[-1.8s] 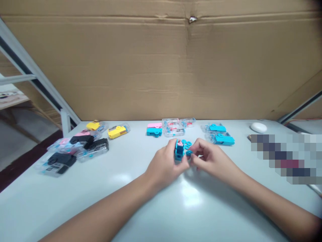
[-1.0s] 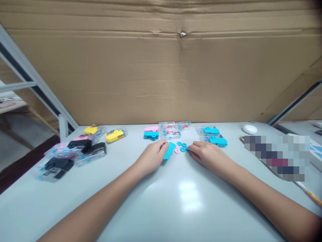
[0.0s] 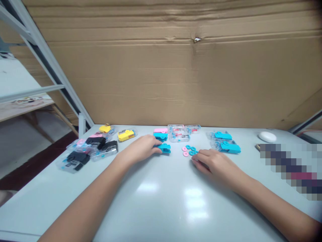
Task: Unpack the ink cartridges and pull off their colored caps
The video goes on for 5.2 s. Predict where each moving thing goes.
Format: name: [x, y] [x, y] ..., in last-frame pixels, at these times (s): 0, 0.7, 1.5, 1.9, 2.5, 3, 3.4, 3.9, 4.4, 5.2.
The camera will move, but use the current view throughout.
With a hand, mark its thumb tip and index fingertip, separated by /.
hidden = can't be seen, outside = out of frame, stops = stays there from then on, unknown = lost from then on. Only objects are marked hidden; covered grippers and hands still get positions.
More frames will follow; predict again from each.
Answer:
blue cartridge cap: [164, 149] [160, 147] [159, 139] stops
clear ink cartridge: [221, 146] [221, 146] [221, 146] [214, 143] [215, 150] [205, 148] [186, 155] [187, 164] [185, 166] [185, 169]
blue cartridge cap: [230, 147] [230, 147] [230, 147] [221, 145] [224, 152] [218, 154] [196, 158] [198, 160] [203, 164] [193, 159]
left hand: [164, 151]/[162, 151] [156, 139]/[154, 143] [163, 142]/[162, 130] [164, 142]/[163, 129] [181, 160]/[182, 153] [185, 161]/[188, 143] [189, 151]/[190, 146] [190, 153]/[187, 157] [189, 155]/[190, 159] [186, 151]/[189, 158]
right hand: [196, 160]/[198, 166] [165, 152]/[165, 149] [170, 141]/[170, 141] [212, 146]/[214, 140] [220, 156]/[222, 152] [212, 158]/[210, 147] [194, 152]/[191, 157] [193, 153]/[198, 166] [194, 154]/[194, 158] [193, 165]/[186, 151]

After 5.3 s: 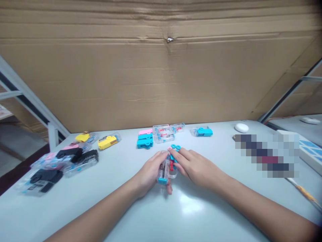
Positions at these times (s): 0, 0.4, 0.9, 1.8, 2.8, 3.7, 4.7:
clear ink cartridge: [167, 170] [162, 164] [160, 160] [171, 157] [179, 131] [182, 133] [182, 133]
blue cartridge cap: [173, 159] [173, 156] [179, 158] [178, 169] [178, 169] [177, 166] [176, 161]
left hand: [168, 152]/[173, 158] [164, 151]/[169, 166] [158, 144]/[160, 143] [169, 152]/[165, 156] [169, 156]/[171, 159] [180, 173]/[176, 154] [174, 169]/[173, 173]
right hand: [176, 164]/[169, 152] [176, 160]/[169, 149] [180, 158]/[174, 150] [176, 161]/[173, 150] [183, 136]/[180, 133] [178, 174]/[171, 160] [180, 166]/[177, 157]

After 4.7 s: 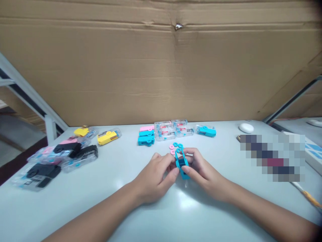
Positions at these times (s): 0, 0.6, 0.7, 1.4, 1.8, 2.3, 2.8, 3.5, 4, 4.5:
blue cartridge cap: [182, 163] [184, 167] [185, 167] [186, 168] [185, 166] [188, 166] [187, 168] [185, 172] [189, 170] [190, 166]
left hand: [177, 169]/[176, 173] [181, 176]/[177, 177] [182, 177]/[177, 177] [179, 175]/[177, 174] stops
right hand: [184, 167]/[180, 156] [184, 171]/[179, 165] [185, 171]/[180, 165] [184, 173]/[182, 164] [182, 174]/[177, 159] [185, 172]/[181, 161] [184, 178]/[180, 161] [179, 182]/[175, 173] [183, 177]/[179, 162] [184, 176]/[181, 159]

